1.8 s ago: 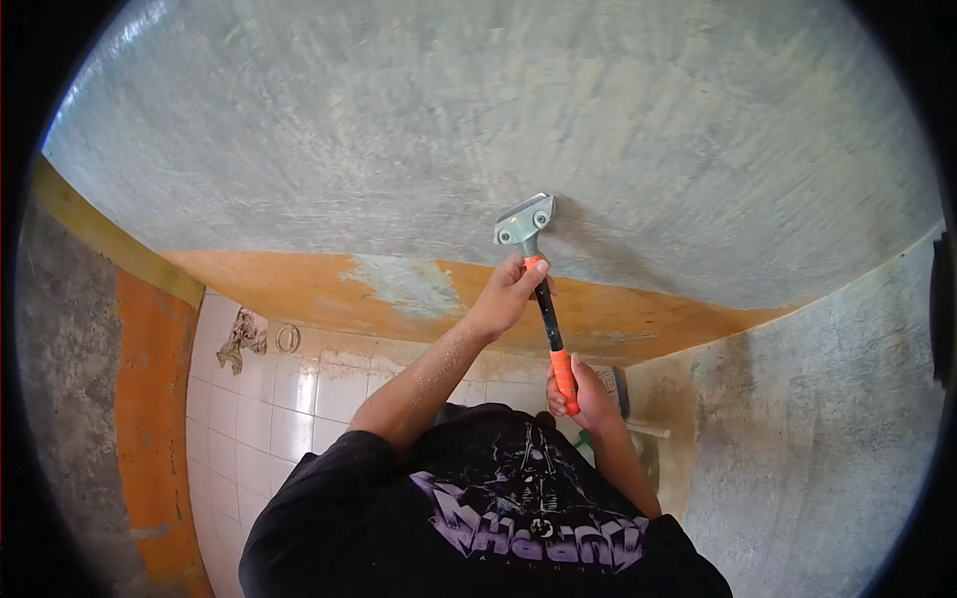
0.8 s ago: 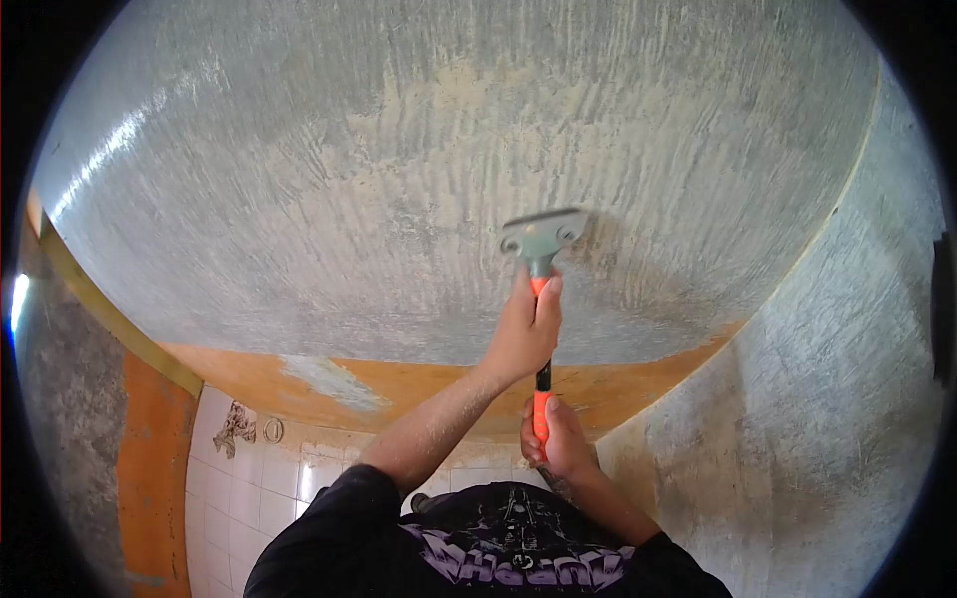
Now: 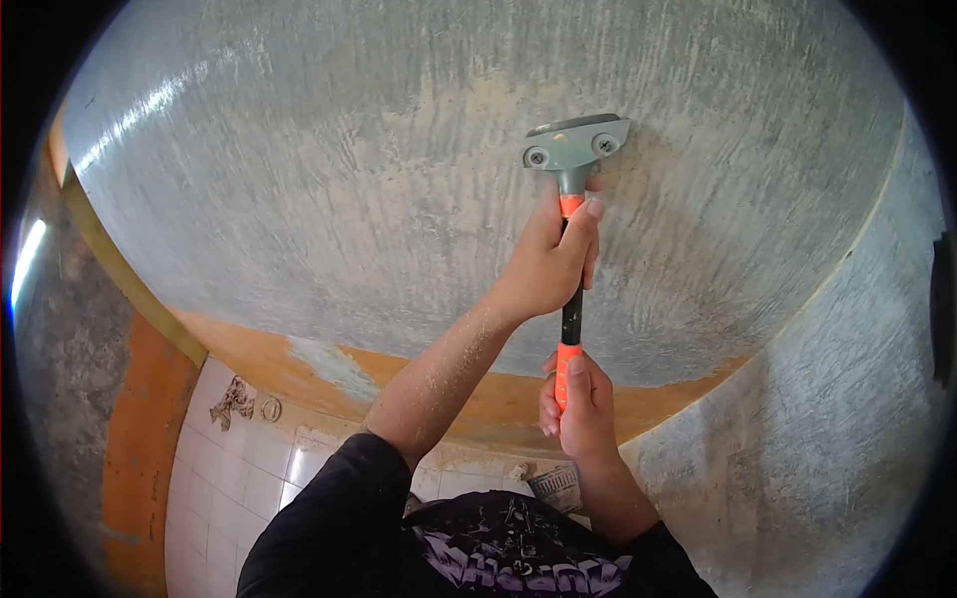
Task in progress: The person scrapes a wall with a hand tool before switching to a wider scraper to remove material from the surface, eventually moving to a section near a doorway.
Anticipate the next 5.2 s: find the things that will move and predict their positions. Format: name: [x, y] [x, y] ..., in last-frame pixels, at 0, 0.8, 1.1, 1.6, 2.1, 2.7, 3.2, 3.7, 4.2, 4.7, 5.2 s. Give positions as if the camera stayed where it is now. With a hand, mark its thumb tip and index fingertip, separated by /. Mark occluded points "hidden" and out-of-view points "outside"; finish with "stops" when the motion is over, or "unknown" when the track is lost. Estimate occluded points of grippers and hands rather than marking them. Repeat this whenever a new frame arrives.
wide scraper with orange and black handle: [573, 257] [518, 329] [518, 260] [503, 275] [492, 272] [480, 290] [481, 283] [485, 277] [507, 288] [493, 278] [513, 308]
left hand: [589, 211]/[596, 206] [520, 285]/[538, 282] [513, 179]/[546, 180] [493, 197]/[532, 210] [492, 195]/[526, 215] [485, 219]/[514, 237] [484, 211]/[513, 231] [485, 201]/[517, 219] unknown
right hand: [576, 359]/[547, 377] [531, 399]/[512, 410] [537, 377]/[498, 367] [493, 384]/[468, 370] [475, 378]/[447, 361] [459, 393]/[437, 374] [464, 383]/[437, 368] [464, 385]/[436, 372] [469, 377]/[439, 367] [475, 380]/[446, 372] [497, 402]/[471, 391]

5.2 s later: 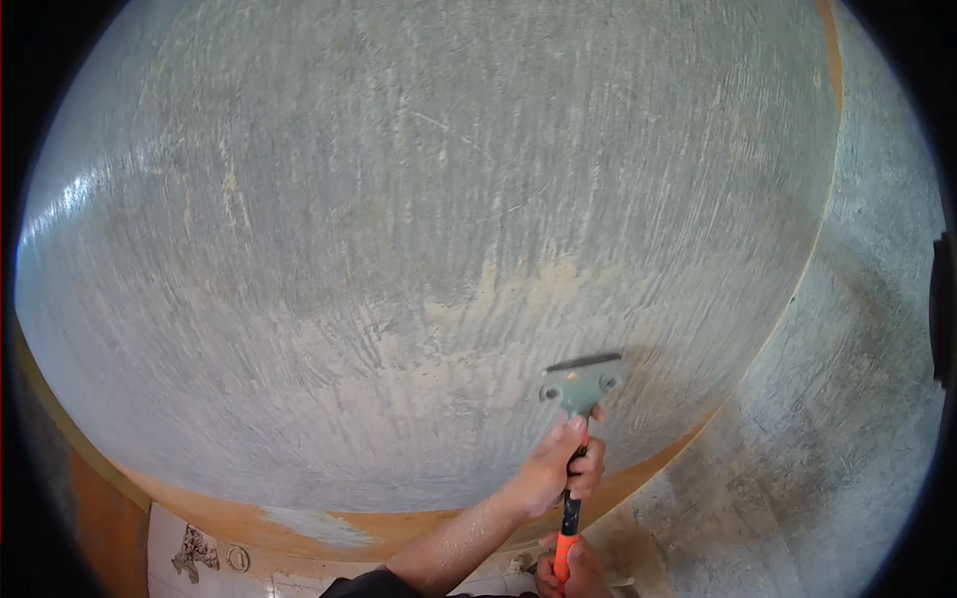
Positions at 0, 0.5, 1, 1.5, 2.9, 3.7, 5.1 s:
wide scraper with orange and black handle: [576, 468] [580, 461] [576, 456] [562, 469] [493, 453] [571, 498] [667, 416]
left hand: [580, 413]/[605, 419] [578, 412]/[603, 417] [574, 407]/[600, 412] [563, 418]/[590, 426] [472, 387]/[518, 392] [573, 459]/[588, 461] [664, 369]/[687, 357]
right hand: [580, 544]/[537, 540] [586, 533]/[544, 531] [583, 528]/[542, 524] [567, 541]/[534, 536] [513, 542]/[476, 530] [584, 551]/[559, 556] [678, 491]/[649, 484]

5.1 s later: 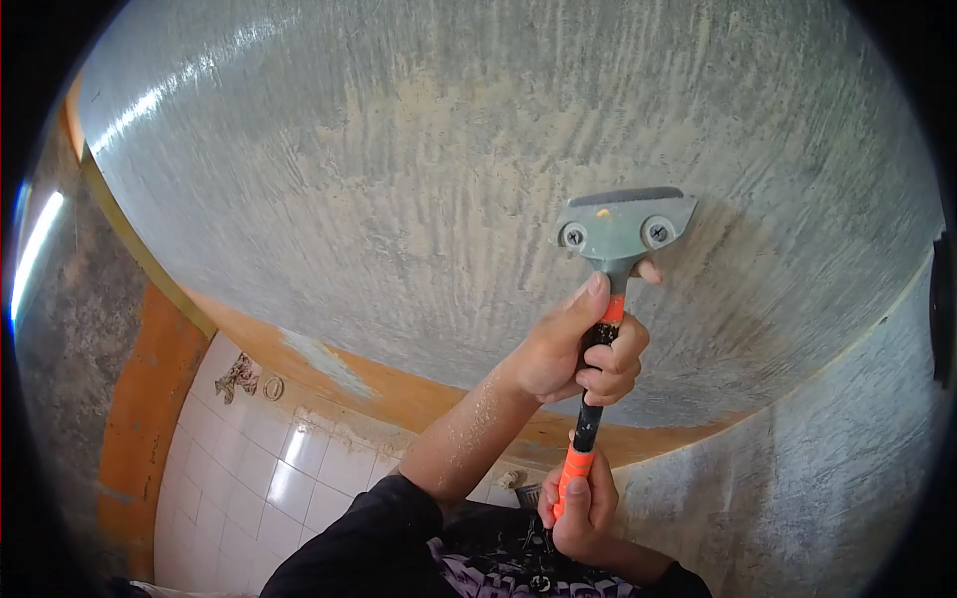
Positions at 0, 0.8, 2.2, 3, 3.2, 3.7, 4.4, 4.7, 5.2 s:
wide scraper with orange and black handle: [600, 356] [608, 342] [591, 359] [561, 354] [557, 362] [551, 369] [539, 359] [510, 401] [535, 373]
left hand: [590, 269]/[655, 277] [595, 262]/[661, 264] [587, 269]/[653, 283] [558, 264]/[619, 294] [576, 273]/[623, 303] [560, 285]/[606, 308] [545, 284]/[588, 302] [517, 347]/[547, 361] [552, 301]/[591, 322]
right hand: [578, 475]/[562, 442] [591, 463]/[575, 427] [561, 471]/[543, 446] [522, 467]/[519, 425] [512, 470]/[509, 423] [517, 474]/[511, 429] [511, 463]/[496, 427] [492, 470]/[476, 449] [506, 471]/[506, 429]

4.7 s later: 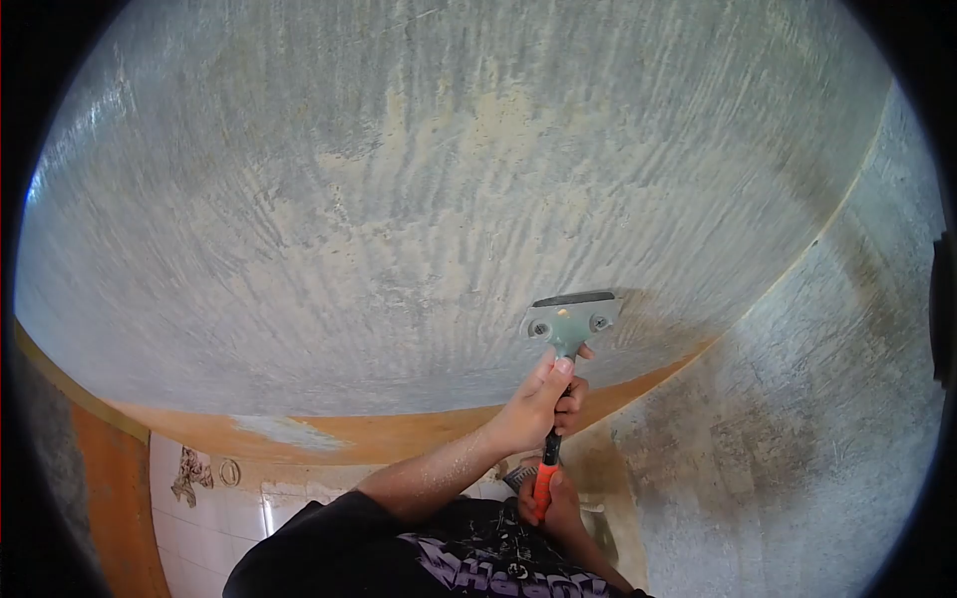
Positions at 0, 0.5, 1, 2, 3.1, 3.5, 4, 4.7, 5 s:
wide scraper with orange and black handle: [559, 407] [606, 374] [616, 366] [583, 391] [601, 369] [596, 362] [605, 364] [617, 329] [594, 357]
left hand: [571, 358]/[591, 359] [629, 311]/[652, 317] [641, 298]/[666, 306] [591, 346]/[614, 345] [615, 325]/[633, 318] [607, 314]/[636, 306] [621, 313]/[638, 314] [632, 271]/[654, 279] [613, 307]/[634, 311]
right hand: [559, 473]/[526, 461] [601, 465]/[572, 432] [596, 458]/[568, 427] [575, 466]/[546, 450] [616, 439]/[568, 458] [612, 439]/[556, 454] [612, 444]/[558, 460] [614, 432]/[549, 444] [594, 444]/[536, 454]

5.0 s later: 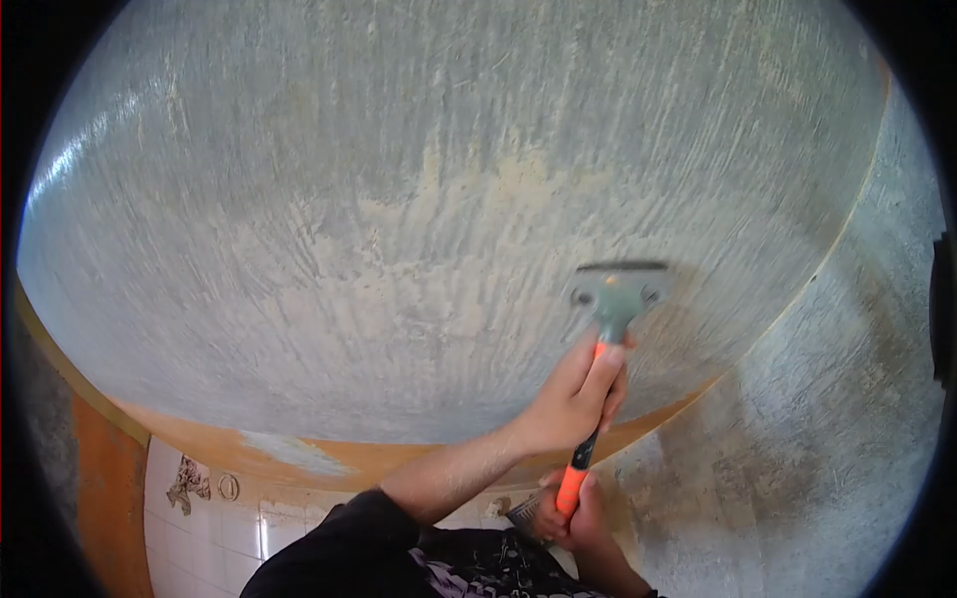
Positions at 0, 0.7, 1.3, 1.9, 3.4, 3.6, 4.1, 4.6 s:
wide scraper with orange and black handle: [597, 392] [596, 396] [590, 393] [610, 374] [463, 464] [410, 455] [311, 454] [231, 410]
left hand: [614, 345]/[633, 349] [612, 349]/[634, 354] [609, 348]/[630, 354] [629, 323]/[651, 327] [449, 426]/[465, 418] [387, 416]/[407, 409] [292, 420]/[304, 415] [215, 370]/[231, 354]
right hand: [595, 474]/[540, 482] [590, 479]/[531, 486] [583, 474]/[523, 478] [606, 463]/[541, 466] [500, 507]/[479, 522] [457, 503]/[437, 519] [347, 499]/[342, 514] [262, 501]/[254, 489]

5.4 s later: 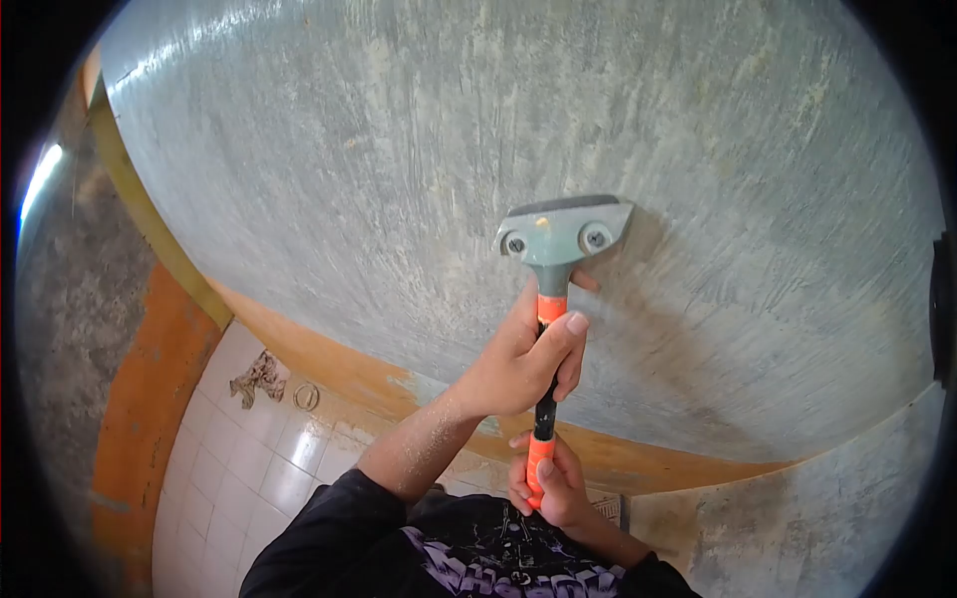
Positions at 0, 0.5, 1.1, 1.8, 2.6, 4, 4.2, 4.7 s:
wide scraper with orange and black handle: [549, 356] [509, 349] [496, 360] [541, 377] [562, 371] [502, 350] [491, 342] [490, 339]
left hand: [575, 315]/[587, 290] [530, 316]/[548, 292] [519, 333]/[540, 308] [567, 355]/[583, 335] [590, 349]/[606, 335] [525, 328]/[550, 295] [513, 316]/[540, 285] [508, 316]/[542, 283]
right hand: [547, 459]/[514, 443] [499, 451]/[462, 430] [476, 451]/[447, 429] [513, 466]/[487, 444] [529, 466]/[504, 446] [477, 455]/[456, 431] [462, 447]/[444, 423] [457, 446]/[439, 419]

